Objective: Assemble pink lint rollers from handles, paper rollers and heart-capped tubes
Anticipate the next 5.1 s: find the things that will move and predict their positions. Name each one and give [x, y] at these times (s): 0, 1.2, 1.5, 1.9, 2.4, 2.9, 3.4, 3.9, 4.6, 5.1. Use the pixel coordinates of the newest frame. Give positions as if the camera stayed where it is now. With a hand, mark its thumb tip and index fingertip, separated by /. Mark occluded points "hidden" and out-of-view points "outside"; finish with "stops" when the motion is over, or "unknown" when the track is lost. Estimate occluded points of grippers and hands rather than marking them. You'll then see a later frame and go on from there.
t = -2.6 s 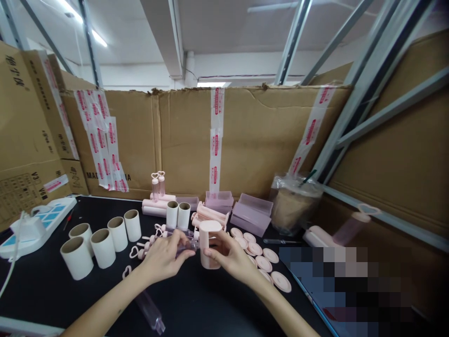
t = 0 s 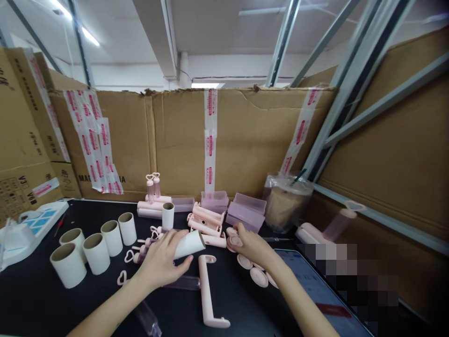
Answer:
white paper roll: [187, 245] [186, 242] [189, 245] [186, 242] [201, 277] [190, 238] [184, 229] [185, 229] [188, 232] [216, 216]
pink round end cap: [233, 233] [203, 240] [203, 240] [199, 236] [195, 245] [169, 232] [164, 229] [165, 230] [169, 234] [198, 202]
pink round end cap: [232, 231] [232, 231] [232, 231] [232, 231] [232, 231] [232, 232] [214, 226] [207, 232] [210, 234] hidden
left hand: [188, 255]/[188, 231] [187, 250]/[187, 231] [190, 256]/[191, 234] [189, 253]/[189, 232] [194, 257]/[197, 233] [173, 228]/[175, 222] [168, 224]/[168, 223] [169, 224]/[168, 225] [174, 227]/[173, 229] [196, 297]/[202, 246]
right hand: [235, 238]/[232, 230] [207, 243]/[203, 236] [205, 245]/[206, 238] [202, 253]/[198, 234] [200, 260]/[193, 246] [233, 237]/[236, 241] [221, 226]/[221, 225] [210, 240]/[212, 236] [208, 244]/[209, 236] [233, 221]/[223, 215]

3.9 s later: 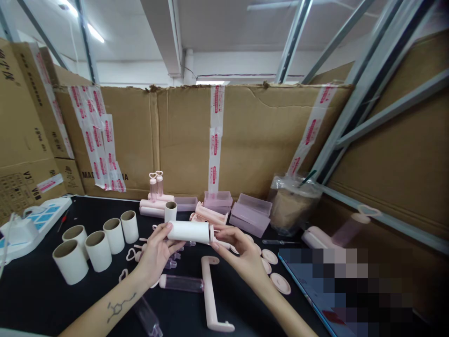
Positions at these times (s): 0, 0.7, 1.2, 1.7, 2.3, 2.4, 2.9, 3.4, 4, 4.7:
pink roller frame: [209, 293] [209, 293] [209, 294] [203, 242] [202, 248] [201, 248] [200, 247] [201, 251] stops
heart-capped purple tube: [179, 284] [179, 284] [193, 286] [189, 252] [182, 284] [182, 287] [181, 290] [181, 291] [181, 292] [188, 282]
white paper roll: [189, 231] [193, 235] [221, 218] [223, 218] [211, 229] [210, 230] [211, 228] [214, 230] [216, 232] [207, 232]
pink round end cap: [168, 230] [171, 234] [202, 202] [201, 205] [187, 224] [186, 225] [188, 222] [190, 223] [191, 224] [186, 224]
left hand: [172, 224]/[171, 225] [177, 228]/[176, 229] [199, 300]/[205, 248] [200, 253]/[186, 211] [206, 260]/[186, 223] [207, 261]/[187, 226] [206, 261]/[184, 225] [206, 266]/[186, 229] [207, 266]/[186, 230] [196, 241]/[186, 226]
right hand: [214, 242]/[217, 238] [212, 247]/[214, 238] [238, 223]/[228, 216] [242, 223]/[237, 216] [231, 228]/[228, 224] [230, 228]/[228, 226] [230, 225]/[224, 220] [232, 228]/[227, 223] [234, 227]/[232, 230] [230, 227]/[216, 223]

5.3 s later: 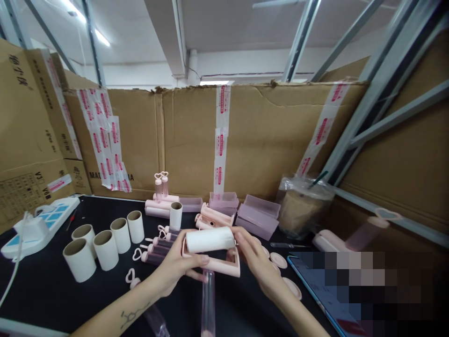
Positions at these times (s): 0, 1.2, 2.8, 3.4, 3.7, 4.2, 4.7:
pink roller frame: [213, 264] [205, 261] [208, 270] [205, 264] [203, 261] [214, 234] hidden
heart-capped purple tube: [208, 302] [204, 301] [208, 311] [202, 302] [202, 299] [199, 260] hidden
white paper roll: [210, 240] [202, 246] [205, 252] [202, 247] [202, 245] [219, 223] hidden
pink round end cap: [234, 239] [224, 248] [228, 253] [225, 248] [224, 247] [241, 233] hidden
left hand: [209, 257]/[200, 233] [196, 240]/[195, 237] [199, 244]/[195, 244] [199, 244]/[195, 238] [199, 243]/[195, 235] [207, 256]/[205, 248] unknown
right hand: [229, 234]/[225, 234] [221, 244]/[218, 249] unknown

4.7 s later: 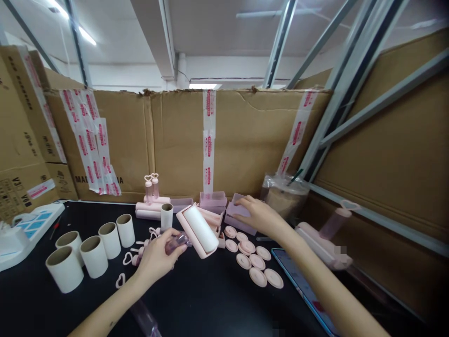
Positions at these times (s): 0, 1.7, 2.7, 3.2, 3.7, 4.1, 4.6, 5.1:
pink roller frame: hidden [196, 244] [201, 237] [203, 234] [204, 235] [160, 190] [133, 208] [135, 218]
heart-capped purple tube: hidden [178, 245] [199, 219] [209, 207] [216, 214] [170, 170] [127, 191] [130, 201]
white paper roll: hidden [206, 242] [203, 244] [202, 245] [201, 246] [156, 198] [132, 216] [136, 221]
translucent purple cover: [242, 213] [220, 240] [208, 248] [202, 253] [200, 253] [155, 203] [134, 219] hidden
right hand: [234, 215]/[232, 207] [222, 233]/[214, 218] unknown

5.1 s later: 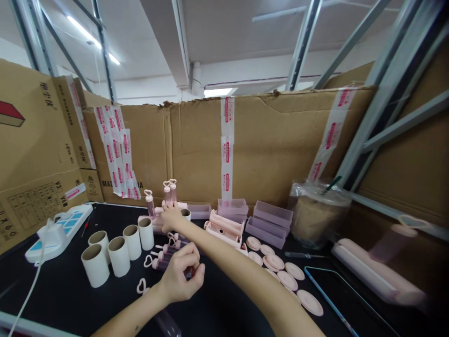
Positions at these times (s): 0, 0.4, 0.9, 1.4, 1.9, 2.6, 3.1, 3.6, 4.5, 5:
heart-capped purple tube: [165, 320] [165, 320] [167, 326] [196, 290] [188, 245] [196, 255] [201, 260] [202, 273] [211, 290] [206, 289]
pink roller frame: [227, 222] [227, 222] [229, 226] [231, 226] [255, 222] [229, 257] [232, 256] [228, 266] [237, 292] [238, 293]
white paper roll: [185, 216] [185, 216] [185, 216] [185, 216] [185, 216] [185, 216] [185, 216] [185, 216] [185, 216] [187, 225]
left hand: [201, 263]/[191, 274] [202, 294]/[190, 297] outside/[179, 306] [195, 297]/[202, 285] [194, 243]/[198, 230] [204, 260]/[204, 247] [205, 265]/[205, 253] [207, 272]/[204, 282] [213, 304]/[212, 287] [190, 223]/[188, 213]
right hand: [160, 223]/[160, 216] [175, 217]/[176, 209] [233, 242]/[227, 239] [234, 230]/[233, 230] [255, 227]/[249, 237] [225, 260]/[220, 240] [224, 269]/[223, 250] [220, 281]/[216, 263] [227, 283]/[233, 293] [263, 253]/[261, 257]

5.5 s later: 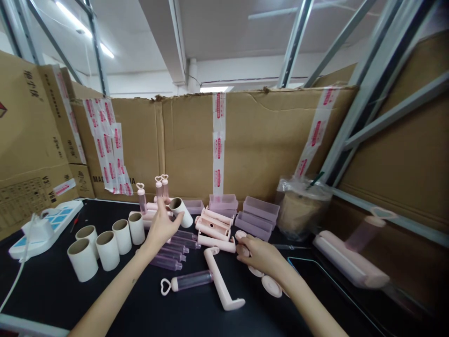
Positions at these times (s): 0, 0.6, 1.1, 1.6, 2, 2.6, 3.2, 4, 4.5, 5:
white paper roll: [182, 213] [189, 230] [196, 235] [195, 233] [203, 238] [212, 289] [196, 240] [195, 231] [196, 236] [201, 242]
pink round end cap: [241, 237] [241, 237] [217, 234] [215, 233] [225, 236] [201, 255] [177, 232] [176, 231] [176, 234] [181, 235]
pink round end cap: hidden hidden hidden [241, 234] [241, 234] [241, 234] [239, 237] [215, 230] [215, 238] [222, 248]
left hand: [180, 212]/[173, 203] [178, 227]/[177, 223] [184, 233]/[181, 227] [184, 232]/[180, 226] [190, 239]/[190, 233] [202, 257]/[208, 248] [181, 228]/[184, 220] [180, 226]/[181, 220] [183, 230]/[184, 225] [186, 231]/[189, 222]

